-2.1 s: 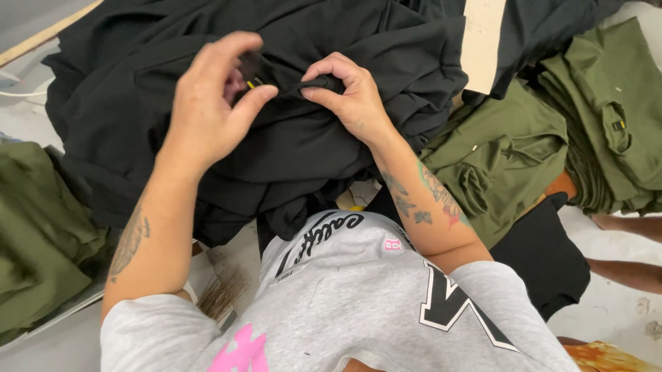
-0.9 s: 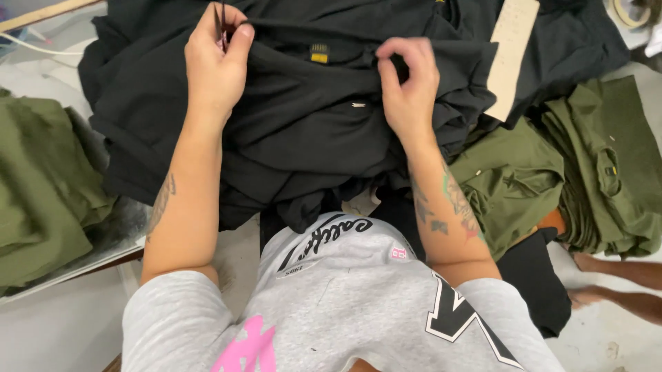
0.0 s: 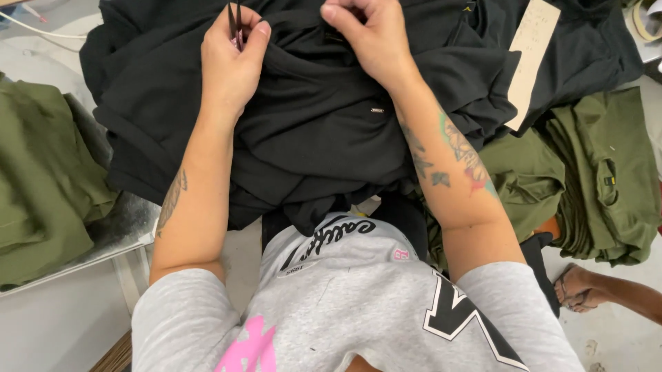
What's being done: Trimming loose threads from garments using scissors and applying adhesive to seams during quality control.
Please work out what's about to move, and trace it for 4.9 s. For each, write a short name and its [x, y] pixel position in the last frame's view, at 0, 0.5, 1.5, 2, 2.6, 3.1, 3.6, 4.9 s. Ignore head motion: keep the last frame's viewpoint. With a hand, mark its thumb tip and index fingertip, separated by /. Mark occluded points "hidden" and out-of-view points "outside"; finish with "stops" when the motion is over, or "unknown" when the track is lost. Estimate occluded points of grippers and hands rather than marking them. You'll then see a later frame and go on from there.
pink thread snips: [237, 29] [301, 47] [303, 70] [317, 88] [324, 102] [345, 101] [119, 100] [234, 153]
black T-shirt with yellow neck label: [305, 114] [315, 114] [315, 122] [319, 129] [322, 134] [326, 133] [303, 126] [399, 116]
left hand: [262, 26]/[258, 36] [301, 55]/[300, 22] [309, 83]/[302, 63] [318, 98]/[315, 80] [325, 110]/[323, 93] [332, 102]/[329, 98] [148, 86]/[106, 64] [180, 94]/[197, 75]
right hand: [328, 10]/[331, 22] [353, 7]/[351, 14] [356, 63]/[358, 68] [352, 75]/[353, 80] [346, 106]/[348, 89] [346, 108]/[346, 94] [337, 112]/[339, 82] [306, 123]/[313, 91]

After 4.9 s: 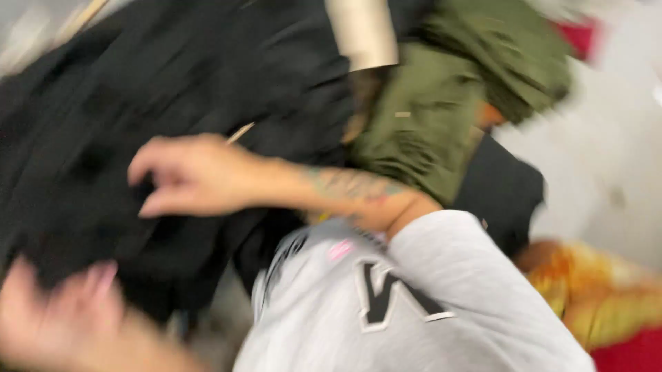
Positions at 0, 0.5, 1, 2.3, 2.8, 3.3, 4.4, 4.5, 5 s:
pink thread snips: [103, 279] hidden hidden hidden [136, 128] stops
right hand: [153, 207]/[141, 177] [574, 42]/[600, 35] [313, 105]/[315, 92] [566, 62]/[561, 58] [265, 66]/[256, 69] outside outside outside outside

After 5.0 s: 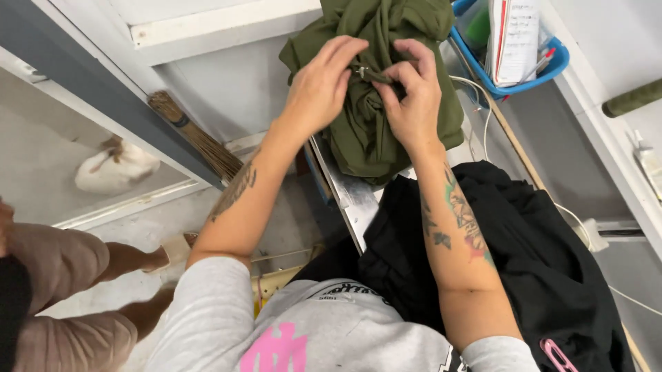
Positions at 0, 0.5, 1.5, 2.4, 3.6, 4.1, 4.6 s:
olive green T-shirt: [378, 72] [372, 72] [379, 70] [369, 30] stops
E7000 glue tube: [650, 167] [650, 167] [650, 167] hidden hidden hidden [489, 137]
left hand: [344, 72]/[364, 49] [347, 70]/[353, 67] [335, 74]/[337, 67] [387, 214]/[392, 207] [387, 219]/[394, 213] [386, 222]/[392, 217] [411, 214]/[411, 195]
right hand: [381, 80]/[385, 82] [360, 75]/[362, 68] [355, 83]/[355, 86] [639, 187]/outside unknown

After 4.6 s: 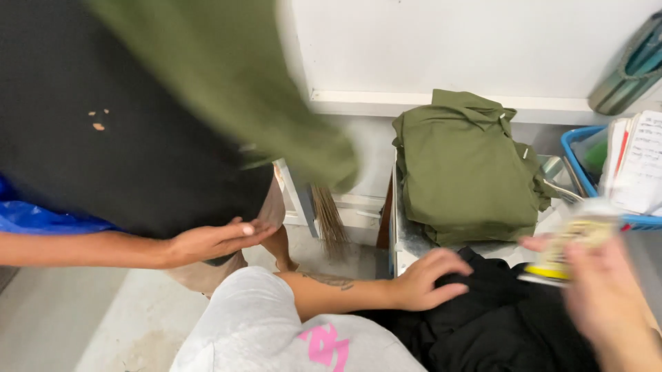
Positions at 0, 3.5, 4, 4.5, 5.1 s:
E7000 glue tube: [571, 246] [316, 164] [304, 160] [294, 161] [285, 169]
left hand: [464, 291]/[471, 275] [297, 147]/[316, 143] [265, 142]/[287, 116] [285, 142]/[296, 139] [275, 152]/[297, 146]

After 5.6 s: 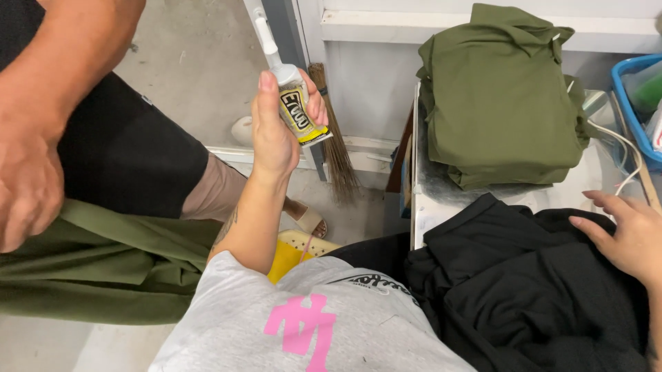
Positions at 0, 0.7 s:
E7000 glue tube: [296, 105] [314, 111]
left hand: [266, 74]/[312, 93] [288, 81]/[328, 85]

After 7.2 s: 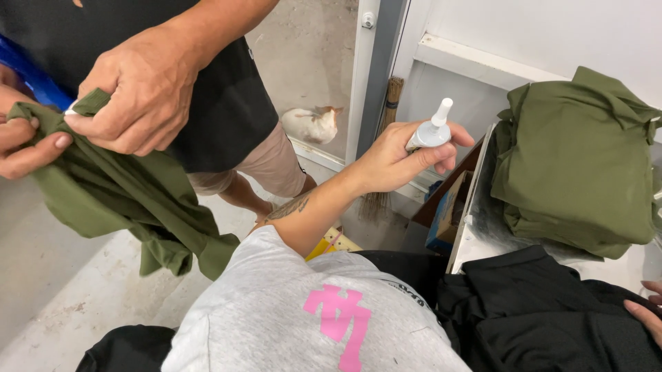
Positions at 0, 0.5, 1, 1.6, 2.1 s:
E7000 glue tube: [427, 139] [427, 139] [424, 139] [419, 129] [470, 174]
left hand: [450, 148]/[467, 146] [451, 148]/[469, 146] [447, 142]/[467, 143] [438, 125]/[462, 129] [484, 172]/[508, 178]

